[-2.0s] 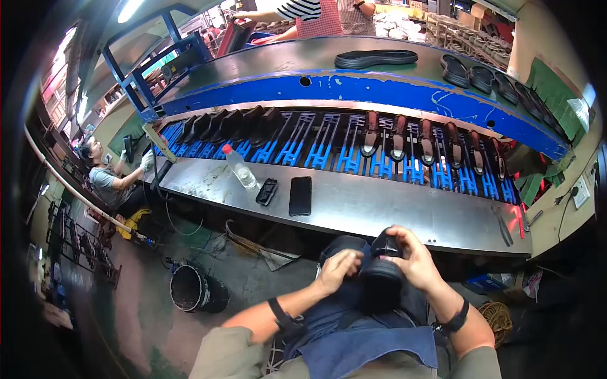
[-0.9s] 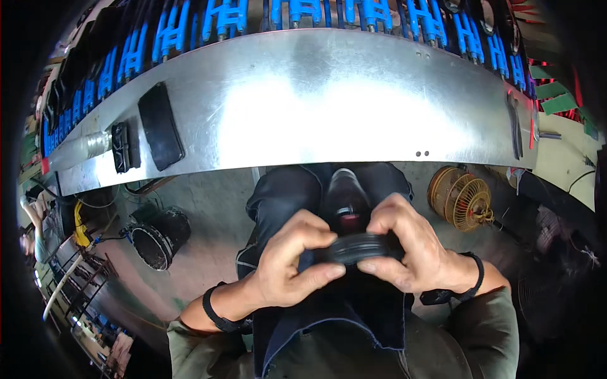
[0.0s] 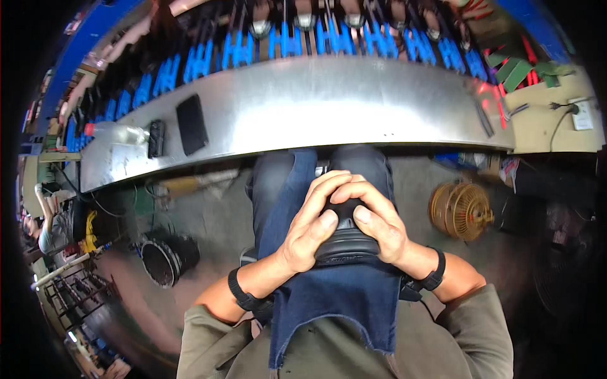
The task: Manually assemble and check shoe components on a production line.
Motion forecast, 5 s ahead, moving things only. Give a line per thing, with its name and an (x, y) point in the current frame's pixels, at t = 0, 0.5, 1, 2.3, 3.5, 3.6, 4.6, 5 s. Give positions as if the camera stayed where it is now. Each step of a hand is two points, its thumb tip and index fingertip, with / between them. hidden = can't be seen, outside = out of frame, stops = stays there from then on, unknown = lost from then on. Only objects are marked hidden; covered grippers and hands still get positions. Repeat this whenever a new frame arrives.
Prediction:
black shoe with sole: (345, 232) (290, 358) (370, 213) (171, 19) hidden hidden hidden hidden
black shoe upper on green last: (261, 17) (261, 17) (261, 17) (400, 103) (420, 278) (401, 286) (342, 334) (356, 358)
black rubber sole: hidden hidden hidden hidden (287, 220) (281, 219) (302, 303) (315, 311)
left hand: (333, 219)/(345, 176) (315, 265)/(282, 199) (349, 246)/(348, 187) unknown
right hand: (360, 221)/(337, 205) (307, 249)/(311, 181) (421, 180)/(402, 168) (411, 149)/(420, 121) (400, 198)/(396, 176) (404, 225)/(381, 197) (380, 303)/(326, 266) (381, 297)/(332, 262)

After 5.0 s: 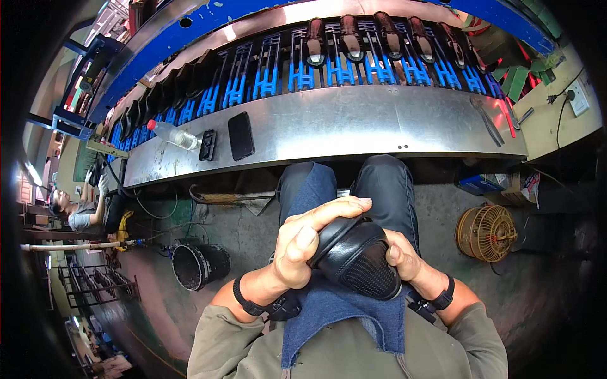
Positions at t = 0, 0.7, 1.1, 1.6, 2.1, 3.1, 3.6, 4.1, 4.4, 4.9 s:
black shoe upper on green last: (360, 262) (370, 260) (381, 251) (402, 237) (331, 180) (333, 250) (330, 243) (331, 196) (359, 188) (354, 181)
black rubber sole: (332, 237) (344, 240) (357, 232) (377, 197) (315, 116) (364, 230) (347, 223) (334, 254) (359, 204) (362, 217)
left hand: (310, 236)/(358, 208) (349, 280)/(357, 222) (375, 264)/(359, 195) (377, 227)/(381, 177) (338, 183)/(306, 143) (334, 215)/(310, 156) (311, 192)/(325, 165) (319, 191)/(326, 182) (343, 149)/(352, 152) (359, 250)/(362, 238)
right hand: (390, 253)/(352, 235) (396, 246)/(354, 239) (401, 235)/(361, 232) (415, 203)/(373, 205) (354, 203)/(347, 179) (358, 214)/(337, 174) (359, 266)/(362, 217) (345, 218)/(335, 170) (364, 144)/(357, 152) (382, 242)/(381, 227)

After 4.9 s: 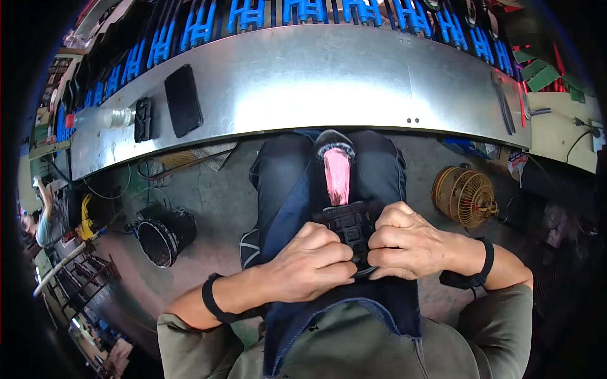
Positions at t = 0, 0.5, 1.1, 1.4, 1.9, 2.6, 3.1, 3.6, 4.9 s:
black shoe upper on green last: (338, 180) (337, 141) (361, 256) (381, 368) (347, 261) (306, 214) (356, 107) (198, 32) hidden
black rubber sole: (349, 235) (342, 161) (362, 239) (321, 373) (350, 201) (316, 154) (351, 152) hidden hidden
black shoe upper on green last: outside outside outside outside outside outside outside hidden (377, 230)
left hand: (345, 278)/(349, 267) (337, 176)/(329, 155) (348, 267)/(365, 177) outside/(254, 364) (355, 255)/(305, 178) (274, 184)/(269, 146) (337, 137)/(318, 88) (195, 27)/(185, 18) (212, 161)/(194, 146)
right hand: (375, 272)/(376, 257) (346, 175)/(357, 146) (380, 247)/(352, 212) (477, 313)/(492, 180) (363, 256)/(377, 183) (380, 244)/(380, 194) (433, 56)/(388, 69) (242, 1)/outside (436, 222)/(420, 196)

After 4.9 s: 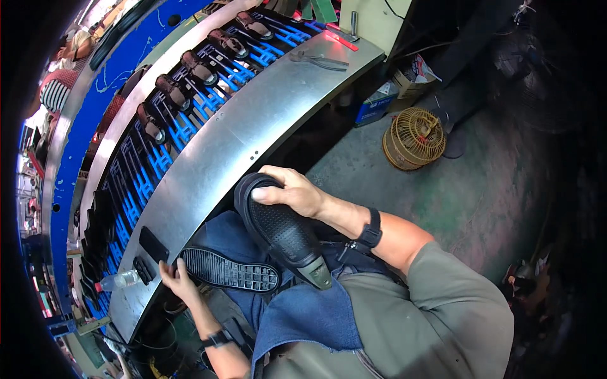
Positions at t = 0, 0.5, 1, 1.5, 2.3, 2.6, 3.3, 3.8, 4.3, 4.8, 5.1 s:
black shoe upper on green last: (283, 230) (279, 214) (262, 235) (260, 276) (231, 309) (230, 306) (247, 299) (253, 270) (263, 255) (267, 253) (227, 244)
black rubber sole: (230, 270) (219, 283) (231, 290) (231, 293) (225, 294) (226, 292) (246, 295) (244, 263) (249, 230) (258, 223) (203, 203)
left hand: (183, 262)/(171, 261) (150, 287)/(172, 254) (173, 290)/(192, 268) (182, 295)/(204, 266) (172, 307)/(204, 272) (175, 309)/(206, 271) (247, 322)/(198, 283) (262, 288)/(191, 262) (235, 273)/(199, 229) (244, 273)/(207, 232) (229, 260)/(185, 234)
right hand: (257, 194)/(248, 191) (294, 190)/(271, 209) (274, 196)/(250, 236) (261, 243)/(250, 265) (259, 274)/(251, 279) (256, 273)/(250, 279) (270, 270)/(266, 281) (279, 236)/(266, 260) (276, 211)/(247, 237) (282, 213)/(254, 234) (255, 219)/(238, 228)

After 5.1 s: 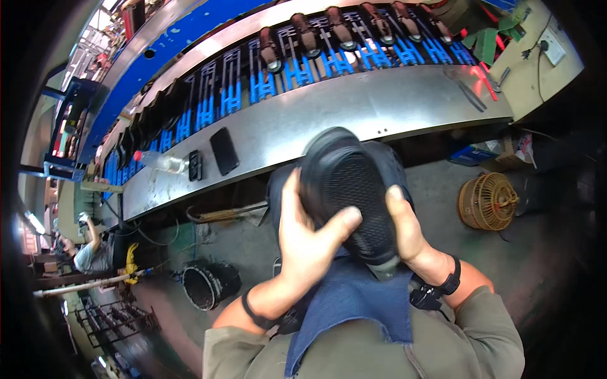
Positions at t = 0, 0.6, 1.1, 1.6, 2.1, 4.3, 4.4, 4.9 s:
black shoe upper on green last: (353, 201) (278, 255) (284, 252) (300, 240) (318, 174) (320, 200) (323, 206) (402, 180)
black rubber sole: (322, 147) (299, 231) (309, 223) (314, 209) (331, 212) (297, 164) (301, 170) (387, 201)
left hand: (353, 218)/(313, 166) (246, 232)/(287, 193) (278, 217)/(250, 166) (267, 192)/(306, 185) (282, 185)/(298, 175) (291, 174)/(286, 153) (303, 189)/(289, 163) (334, 234)/(327, 218)
right hand: (381, 194)/(351, 190) (292, 236)/(271, 186) (309, 211)/(281, 184) (357, 265)/(333, 234) (318, 168)/(315, 148) (317, 169)/(316, 138) (317, 186)/(317, 151) (421, 165)/(406, 165)

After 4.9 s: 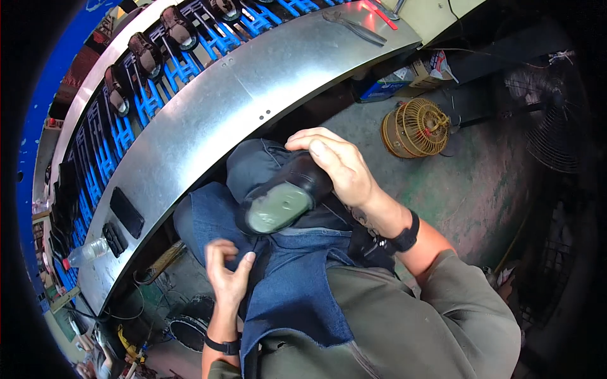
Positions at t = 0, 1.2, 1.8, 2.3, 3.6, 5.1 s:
black shoe upper on green last: (283, 197) (75, 172) (75, 172) (75, 172) (75, 172) hidden
black shoe upper on green last: (116, 92) (147, 109) (228, 88) (326, 234) (229, 351) (234, 340)
black rubber sole: hidden hidden hidden (214, 246) (182, 338) (220, 298)
left hand: (254, 254)/(240, 239) (106, 128)/(95, 106) (47, 197)/(36, 187) (188, 239)/(171, 233) (149, 340)/(188, 294) (245, 328)/(190, 295)
right hand: (311, 149)/(294, 152) (178, 87)/(176, 100) (210, 106)/(215, 65) (289, 179)/(260, 171) (270, 303)/(248, 288) (279, 266)/(272, 272)

